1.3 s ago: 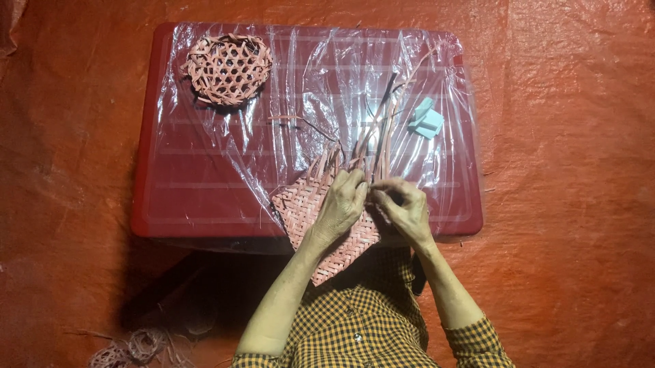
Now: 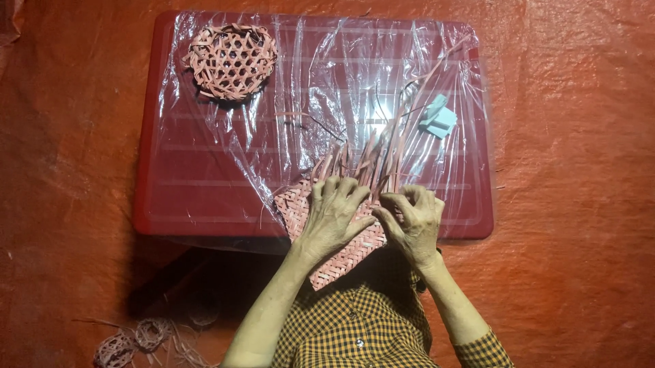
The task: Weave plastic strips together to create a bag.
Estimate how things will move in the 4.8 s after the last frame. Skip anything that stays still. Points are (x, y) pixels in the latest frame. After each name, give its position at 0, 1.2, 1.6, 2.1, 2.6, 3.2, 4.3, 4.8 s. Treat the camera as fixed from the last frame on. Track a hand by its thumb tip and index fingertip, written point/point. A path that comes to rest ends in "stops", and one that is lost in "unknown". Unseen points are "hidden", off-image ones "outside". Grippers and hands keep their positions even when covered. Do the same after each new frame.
partly woven pink plastic bag: (330, 223) (329, 222) (330, 225) (334, 227) (334, 222) (333, 221) (333, 211) (319, 210)
left hand: (373, 219)/(367, 196) (381, 194)/(362, 194) (366, 206)/(384, 191) (374, 210)/(390, 194) (386, 199)/(387, 196) (392, 206)/(389, 200) (392, 183)/(389, 179) (379, 174)/(390, 172)
right hand: (375, 208)/(383, 196) (385, 205)/(386, 205) (385, 206)/(385, 204) (417, 205)/(411, 203) (426, 199)/(424, 189) (404, 198)/(404, 179) (406, 166)/(409, 168) (402, 154)/(401, 158)

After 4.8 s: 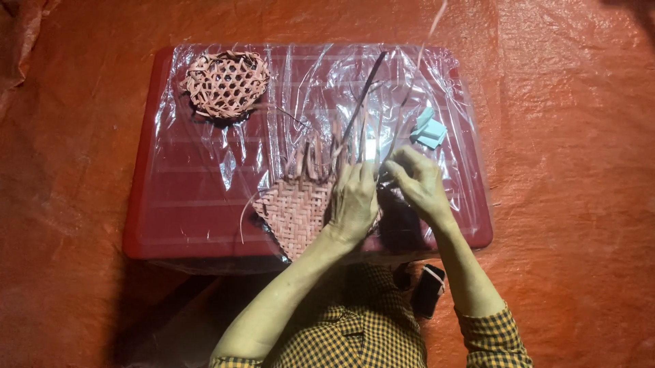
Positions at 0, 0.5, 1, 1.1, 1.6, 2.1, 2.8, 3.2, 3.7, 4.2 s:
left hand: (367, 182)/(377, 179) (367, 174)/(364, 170) (363, 183)/(364, 168) (360, 182)/(367, 162) (365, 175)/(368, 156) (366, 176)/(364, 152) (366, 175)/(370, 167) (366, 175)/(374, 165) (368, 173)/(371, 160) (367, 172)/(366, 159)
right hand: (385, 162)/(385, 166) (371, 152)/(371, 152) (367, 173)/(369, 169) (379, 171)/(378, 167) (379, 172)/(381, 173) (383, 171)/(381, 172) (385, 166)/(379, 166) (382, 170)/(387, 175) (377, 171)/(385, 181) (367, 180)/(374, 189)

